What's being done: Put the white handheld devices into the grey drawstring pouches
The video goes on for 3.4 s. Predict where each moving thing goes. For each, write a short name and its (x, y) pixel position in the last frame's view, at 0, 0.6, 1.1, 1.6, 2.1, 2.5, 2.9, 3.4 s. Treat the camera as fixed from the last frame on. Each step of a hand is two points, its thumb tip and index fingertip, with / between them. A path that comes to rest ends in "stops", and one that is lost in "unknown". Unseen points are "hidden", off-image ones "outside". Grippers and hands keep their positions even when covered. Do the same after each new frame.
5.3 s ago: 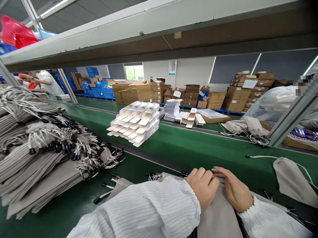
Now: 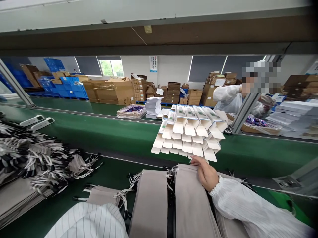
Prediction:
right hand: (201, 168)/(193, 157) (201, 167)/(193, 157) (200, 167)/(192, 159) (199, 168)/(193, 159) (199, 170)/(195, 167) (196, 173)/(197, 175) stops

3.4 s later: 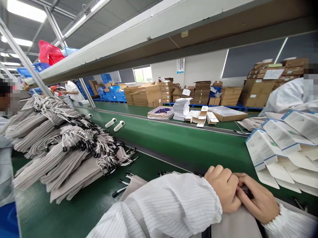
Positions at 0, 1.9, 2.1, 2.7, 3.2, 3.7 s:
grey drawstring pouch: (236, 223) (236, 209) (238, 209) (238, 216) (235, 216) (237, 222)
left hand: (237, 192)/(232, 187) (251, 189)/(232, 190) (248, 184)/(237, 187) (239, 185)/(233, 188) stops
right hand: (238, 187)/(238, 189) (240, 183)/(244, 197) unknown

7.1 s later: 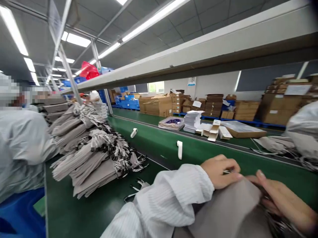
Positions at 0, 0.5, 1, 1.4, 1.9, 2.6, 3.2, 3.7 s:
white handheld device: (179, 149) (179, 149) (179, 149) (179, 149) (214, 156) (286, 154) hidden hidden
grey drawstring pouch: (231, 206) (248, 210) (283, 191) (289, 181) stops
grey drawstring pouch: hidden outside outside outside (245, 228) (253, 230) (222, 211) (267, 225)
left hand: (248, 181)/(242, 175) (257, 167)/(276, 185) (250, 208)/(252, 202) (249, 202)/(251, 214) (248, 204)/(239, 198) (263, 192)/(249, 191) (237, 166)/(233, 170) (266, 198)/(279, 221)

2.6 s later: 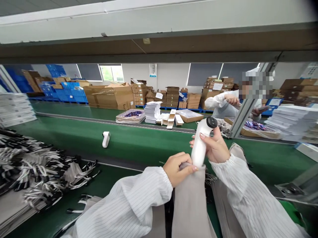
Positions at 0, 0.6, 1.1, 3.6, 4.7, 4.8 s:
white handheld device: (106, 139) (106, 139) (106, 139) (171, 147) (192, 144) (187, 153)
grey drawstring pouch: (190, 204) (169, 199) (198, 198) (257, 163) stops
grey drawstring pouch: hidden (197, 213) (197, 213) hidden (187, 199) (178, 201)
left hand: (197, 167)/(189, 169) (182, 150)/(179, 154) (194, 180)/(202, 197) unknown
right hand: (202, 135)/(208, 123) (184, 149)/(189, 166) (209, 134)/(202, 140) (170, 142)/(174, 131) (205, 135)/(200, 132) (195, 142)/(188, 150)

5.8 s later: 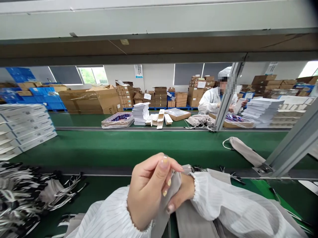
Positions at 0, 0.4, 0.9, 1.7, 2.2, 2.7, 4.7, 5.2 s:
grey drawstring pouch: (168, 202) (193, 146) hidden hidden (225, 150) stops
left hand: (165, 157)/(178, 169) (198, 184)/(201, 175) (208, 211)/(199, 197) (215, 230)/(214, 223) unknown
right hand: (169, 212)/(159, 194) (193, 137)/(198, 133) (181, 137)/(181, 134) (195, 125)/(189, 128) (159, 174)/(163, 175) (160, 175)/(165, 176) (168, 192)/(171, 187) (161, 180)/(162, 178)

